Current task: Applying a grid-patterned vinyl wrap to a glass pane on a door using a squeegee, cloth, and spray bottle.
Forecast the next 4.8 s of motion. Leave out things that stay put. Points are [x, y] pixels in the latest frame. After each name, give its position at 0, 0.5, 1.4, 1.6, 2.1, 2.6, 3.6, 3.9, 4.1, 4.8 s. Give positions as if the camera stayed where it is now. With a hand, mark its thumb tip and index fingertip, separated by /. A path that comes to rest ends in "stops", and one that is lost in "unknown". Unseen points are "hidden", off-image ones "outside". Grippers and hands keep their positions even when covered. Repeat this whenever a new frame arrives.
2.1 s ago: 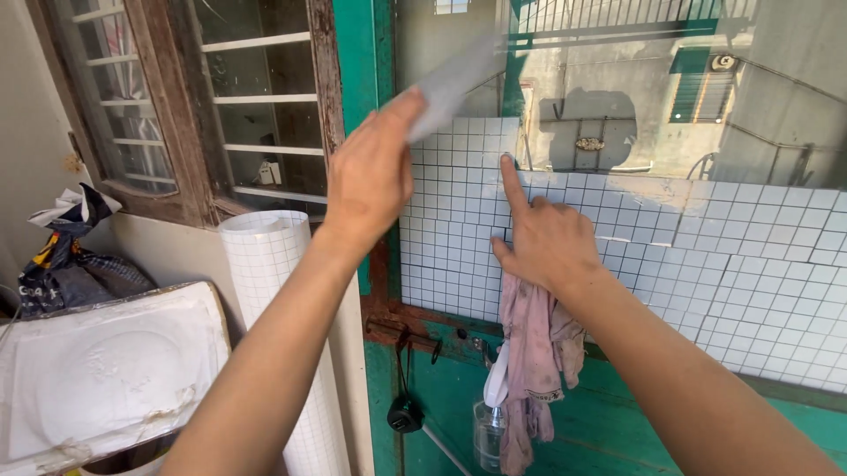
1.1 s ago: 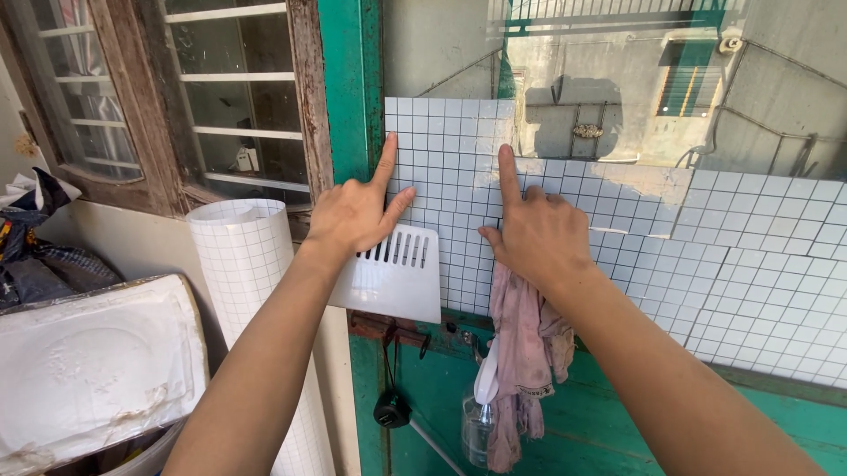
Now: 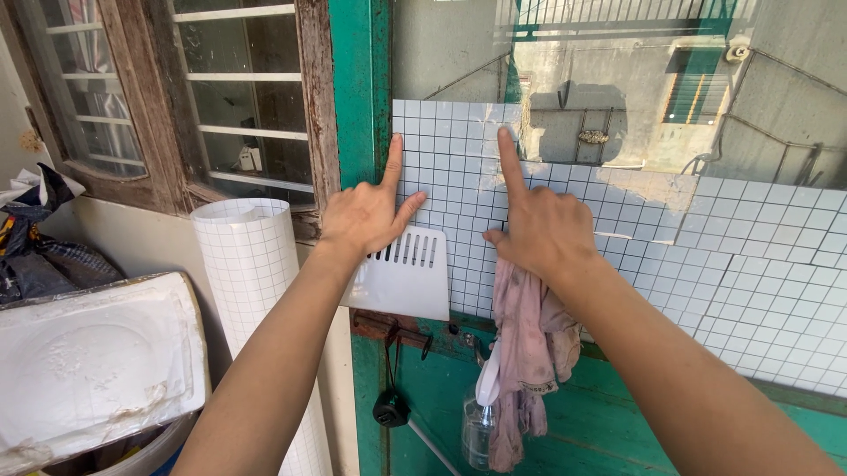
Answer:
white slotted plastic squeegee: [398, 272] [401, 269] [360, 207] [398, 249] [395, 237] [398, 239] [392, 244] stops
left hand: [423, 194]/[397, 137] [426, 196]/[397, 137] [326, 142]/[346, 134] [428, 166]/[409, 112] [426, 166]/[403, 105] [428, 168]/[402, 106] [419, 179]/[404, 119] stops
right hand: [486, 239]/[507, 134] [482, 234]/[516, 116] [477, 233]/[515, 117] [477, 231]/[517, 116] [479, 230]/[519, 116] [479, 231]/[520, 115] [479, 229]/[503, 137] stops

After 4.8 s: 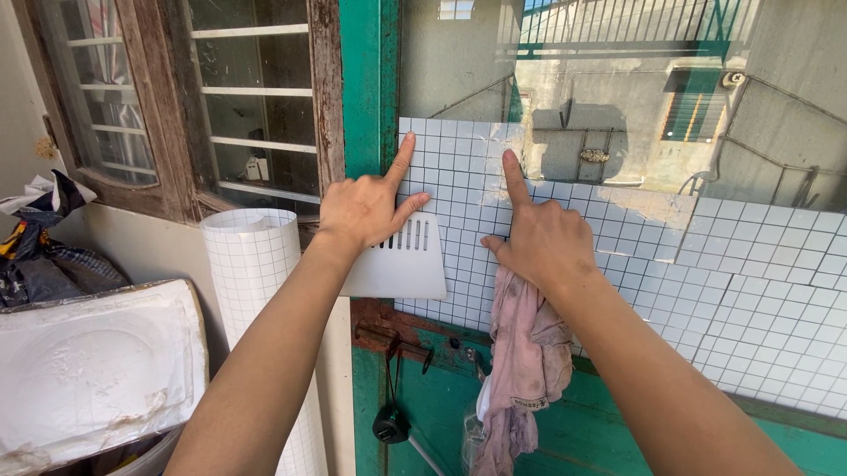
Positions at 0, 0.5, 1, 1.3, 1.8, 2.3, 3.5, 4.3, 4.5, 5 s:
white slotted plastic squeegee: [396, 258] [395, 257] [396, 257] [396, 256] [425, 179] [517, 183] [496, 191] [434, 69] [394, 80] [457, 73]
left hand: [425, 194]/[410, 137] [425, 196]/[412, 138] [425, 195]/[412, 137] [426, 195]/[411, 136] [419, 156]/[407, 141] [535, 227]/[572, 204] [513, 235]/[543, 217] [404, 91]/[404, 53] [360, 62]/[360, 43] [421, 47]/[422, 22]
right hand: [482, 245]/[509, 156] [482, 244]/[512, 156] [482, 244]/[512, 156] [482, 244]/[513, 157] [481, 243]/[508, 163] [480, 246]/[505, 218] [497, 236]/[524, 236] [485, 244]/[513, 160] [486, 243]/[510, 160] [494, 250]/[505, 180]

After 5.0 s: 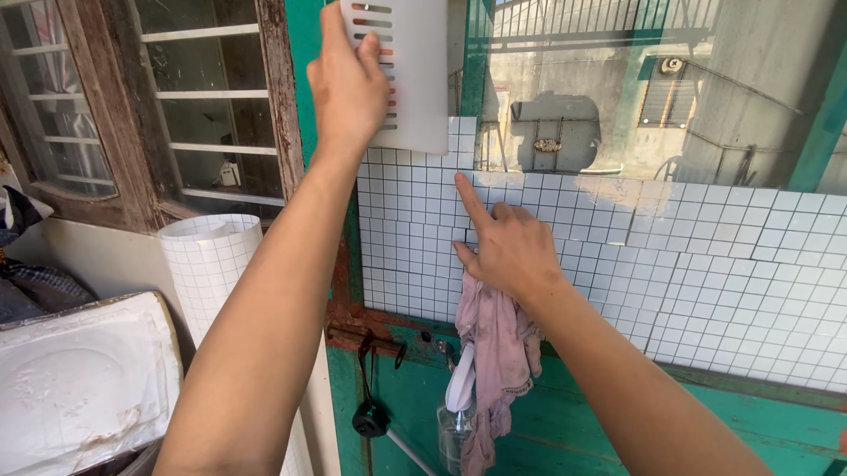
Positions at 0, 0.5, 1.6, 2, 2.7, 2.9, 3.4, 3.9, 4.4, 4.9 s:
white slotted plastic squeegee: [401, 69] [413, 59] [247, 101] [300, 225] [323, 226] [325, 224] stops
pink cloth: [498, 353] [499, 352] [494, 358] [491, 306] [481, 240] [519, 228] [530, 253] [566, 267] [813, 289] [816, 308]
left hand: [362, 43]/[361, 18] [363, 17]/[358, 6] [199, 80]/[215, 86] [272, 180]/[298, 207] [285, 186]/[305, 224] [286, 185]/[305, 225] [283, 185]/[300, 222] [287, 185]/[306, 223] [290, 184]/[309, 223] [295, 187]/[308, 224]
right hand: [455, 245]/[461, 174] [455, 243]/[462, 175] [461, 269]/[479, 233] [500, 263]/[511, 245] [496, 176]/[471, 136] [508, 137]/[496, 99] [537, 197]/[498, 168] [592, 218]/[523, 181] [817, 226]/[765, 196] [816, 251]/[774, 221]

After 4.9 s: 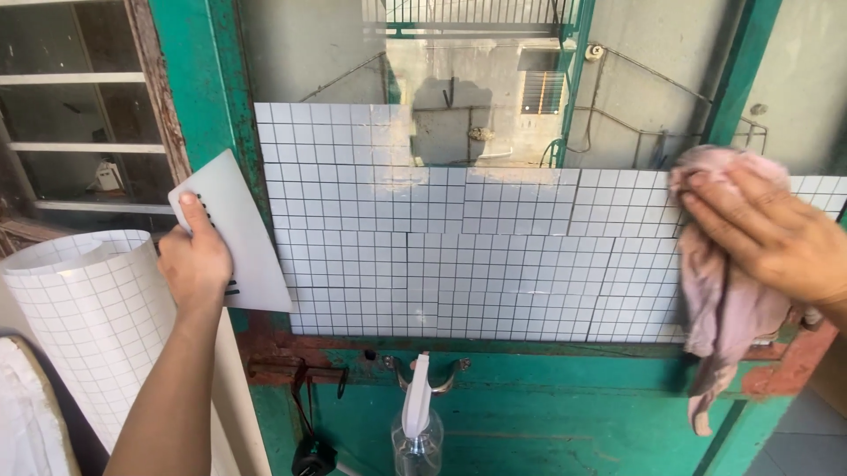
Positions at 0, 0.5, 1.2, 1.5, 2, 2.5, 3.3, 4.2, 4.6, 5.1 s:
pink cloth: [725, 278] [553, 335] [583, 331] [619, 329] [595, 283] [635, 271] [517, 214] [433, 192] [352, 200] [504, 189]
left hand: [183, 194]/[208, 238] [175, 196]/[206, 244] [177, 195]/[207, 244] [175, 195]/[208, 244] [179, 192]/[211, 242] [178, 193]/[210, 241] [167, 196]/[198, 237] [164, 198]/[194, 236] stops
right hand: [720, 226]/[688, 202] [577, 266]/[524, 260] [594, 263]/[538, 256] [614, 274]/[562, 259] [599, 214]/[546, 204] [620, 207]/[565, 188] [501, 156]/[417, 116] [388, 78]/[315, 72] [332, 120]/[271, 119] [485, 129]/[385, 139]

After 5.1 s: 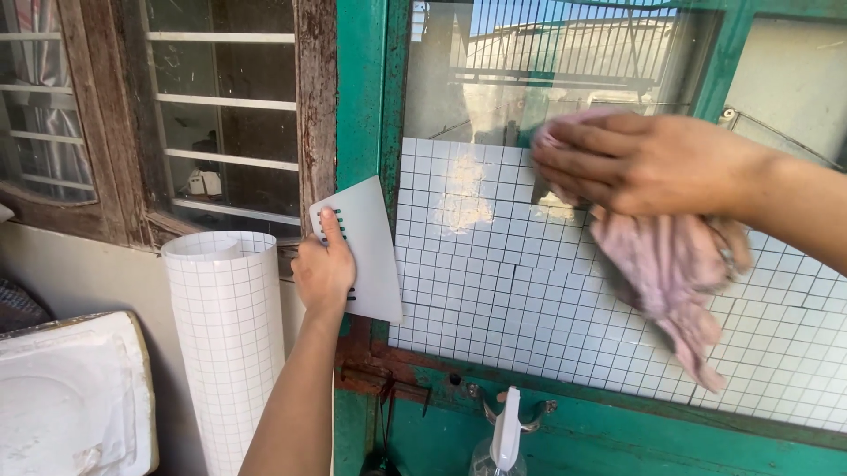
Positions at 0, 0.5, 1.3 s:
pink cloth: [651, 241] [473, 243] [484, 246]
left hand: [322, 210]/[331, 249] [327, 212]/[332, 249] [327, 218]/[349, 256]
right hand: [630, 182]/[540, 183] [446, 177]/[420, 161] [443, 186]/[441, 175]

